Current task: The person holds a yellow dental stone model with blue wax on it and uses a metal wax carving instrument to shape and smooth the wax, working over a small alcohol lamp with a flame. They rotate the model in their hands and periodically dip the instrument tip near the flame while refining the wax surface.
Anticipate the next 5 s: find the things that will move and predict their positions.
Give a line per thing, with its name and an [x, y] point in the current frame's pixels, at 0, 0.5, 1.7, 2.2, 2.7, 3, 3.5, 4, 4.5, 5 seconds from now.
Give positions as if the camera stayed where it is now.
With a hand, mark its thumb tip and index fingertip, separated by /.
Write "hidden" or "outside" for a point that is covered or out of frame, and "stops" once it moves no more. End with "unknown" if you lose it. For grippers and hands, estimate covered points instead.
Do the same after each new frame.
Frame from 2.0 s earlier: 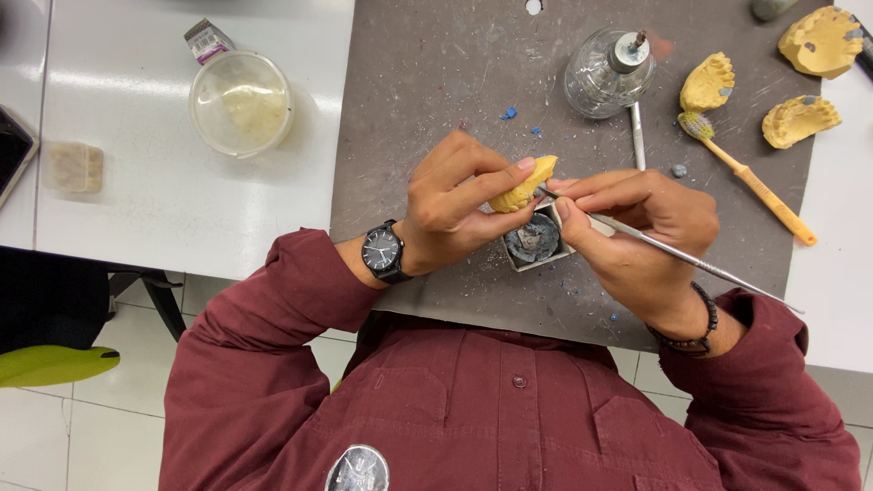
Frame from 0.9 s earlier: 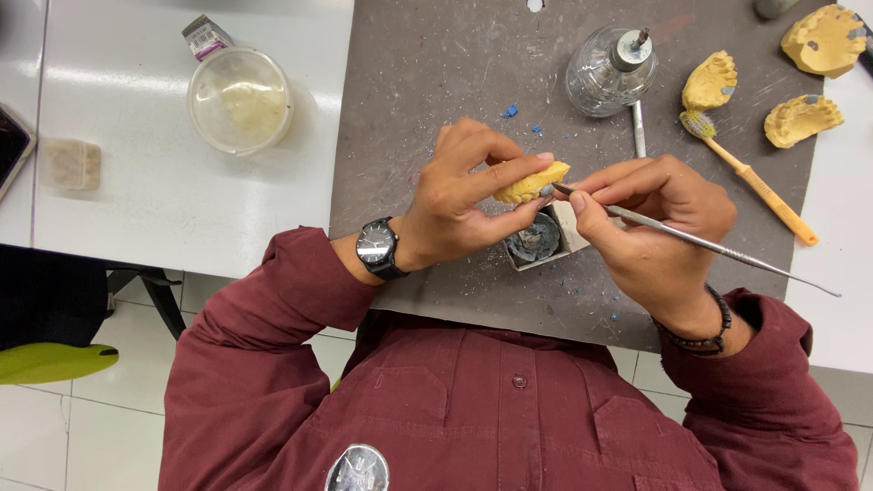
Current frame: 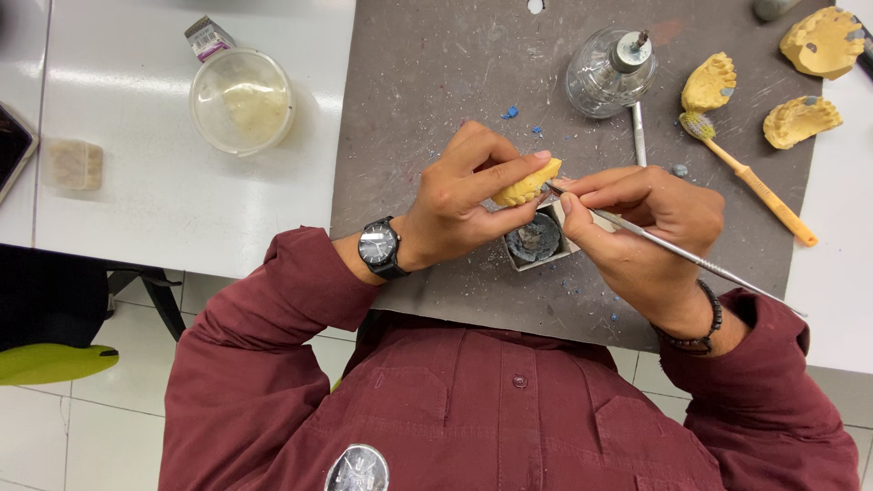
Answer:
yellow dental model with blue wax: [527, 184] [527, 184] [527, 184] [538, 178] [517, 187] [512, 192] [511, 196] [512, 198] [511, 197] [513, 188]
metal wax carving instrument: [675, 250] [676, 248] [675, 249] [730, 222] [696, 236] [688, 232] [687, 226] [688, 226] [687, 226] [757, 196]
left hand: [535, 198]/[549, 155] [535, 198]/[549, 156] [538, 197]/[549, 155] [550, 198]/[558, 165] [540, 210]/[540, 178] [536, 217]/[528, 178] [537, 221]/[526, 184] [535, 221]/[526, 184] [534, 217]/[526, 183] [529, 218]/[528, 173]
right hand: [567, 196]/[589, 196] [567, 196]/[588, 197] [566, 199]/[584, 200] [618, 170]/[641, 168] [572, 197]/[596, 201] [562, 202]/[587, 206] [561, 206]/[580, 210] [564, 206]/[584, 210] [562, 206]/[581, 210] [659, 167]/[674, 160]

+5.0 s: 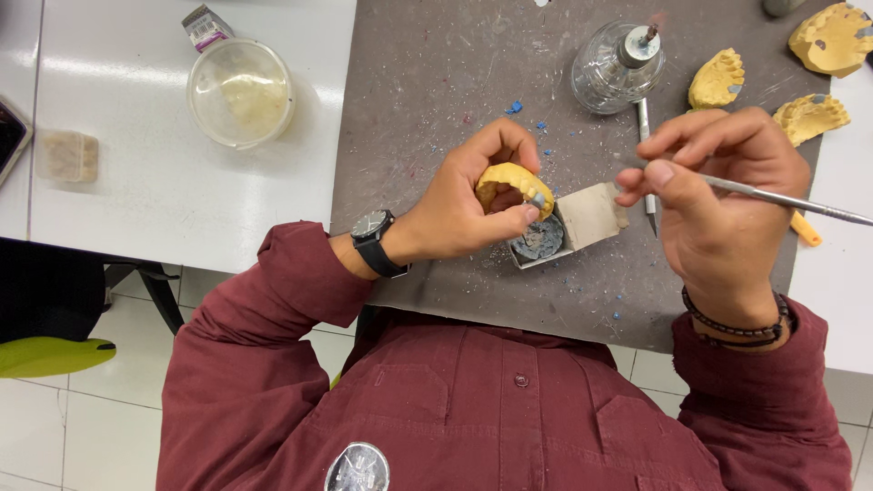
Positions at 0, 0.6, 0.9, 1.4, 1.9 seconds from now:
metal wax carving instrument: [764, 195] [762, 201] [710, 212] [673, 258] [673, 249]
right hand: [664, 164]/[680, 158] [757, 154]/[667, 175] [617, 187]/[616, 171] [572, 213]/[587, 198] [567, 203]/[588, 210]

